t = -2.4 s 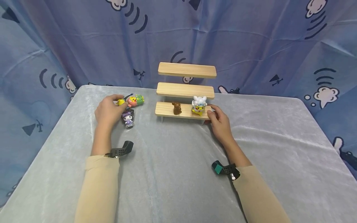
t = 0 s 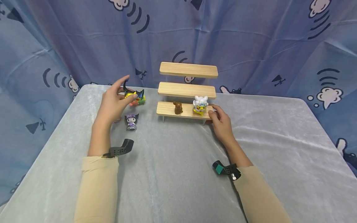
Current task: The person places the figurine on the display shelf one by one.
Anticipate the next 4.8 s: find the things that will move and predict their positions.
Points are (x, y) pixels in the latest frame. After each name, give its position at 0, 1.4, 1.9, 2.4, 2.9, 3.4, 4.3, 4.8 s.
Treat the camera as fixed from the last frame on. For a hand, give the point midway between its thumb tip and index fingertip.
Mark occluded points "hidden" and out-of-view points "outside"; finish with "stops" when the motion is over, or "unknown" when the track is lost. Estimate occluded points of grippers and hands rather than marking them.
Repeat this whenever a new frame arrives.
yellow Pikachu figurine with black and blue hood: (132, 94) (133, 87) (134, 91) (138, 98) (140, 104) (150, 119) stops
left hand: (140, 85) (140, 77) (143, 78) (148, 87) (151, 95) (152, 102) (149, 110) (156, 117)

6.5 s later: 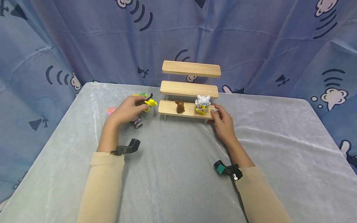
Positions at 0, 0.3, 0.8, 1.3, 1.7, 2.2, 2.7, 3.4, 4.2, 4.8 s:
yellow Pikachu figurine with black and blue hood: (149, 103) (147, 102) (144, 100) (144, 95) (145, 91) (148, 88) (154, 91) (175, 86) (202, 84) (204, 85)
left hand: (156, 104) (153, 102) (151, 100) (152, 96) (154, 92) (155, 85) (163, 91) (185, 86) (215, 84) (215, 87)

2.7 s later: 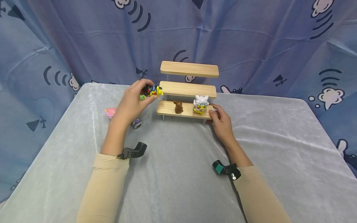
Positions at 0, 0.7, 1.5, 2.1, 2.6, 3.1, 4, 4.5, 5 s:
yellow Pikachu figurine with black and blue hood: (153, 91) (174, 86) (200, 84) stops
left hand: (161, 91) (183, 86) (213, 84) (213, 87) (214, 83) (189, 88) (151, 100) (145, 107) (145, 111)

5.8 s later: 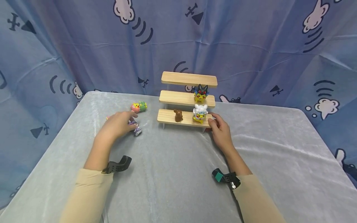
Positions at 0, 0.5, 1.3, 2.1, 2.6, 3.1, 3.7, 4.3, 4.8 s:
purple Kuromi figurine: (136, 128) (138, 128) (139, 129) (139, 127) (144, 119) (155, 110) (177, 93) (185, 92) (183, 92)
left hand: (144, 121) (148, 121) (149, 122) (150, 124) (157, 116) (166, 107) (188, 92) (197, 90) (194, 90)

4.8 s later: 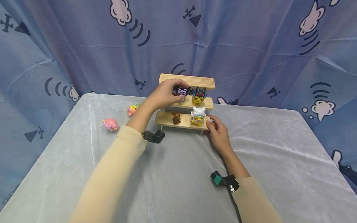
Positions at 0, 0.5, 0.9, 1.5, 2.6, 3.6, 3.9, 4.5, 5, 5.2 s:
pink, yellow and green figurine: (134, 110) (134, 110) (134, 110) (134, 110) (138, 108) (146, 106) (148, 107) stops
left hand: (192, 93) (181, 85) (160, 88) (147, 97) (145, 102) (155, 103) (158, 104) (161, 105) (159, 102) (159, 103)

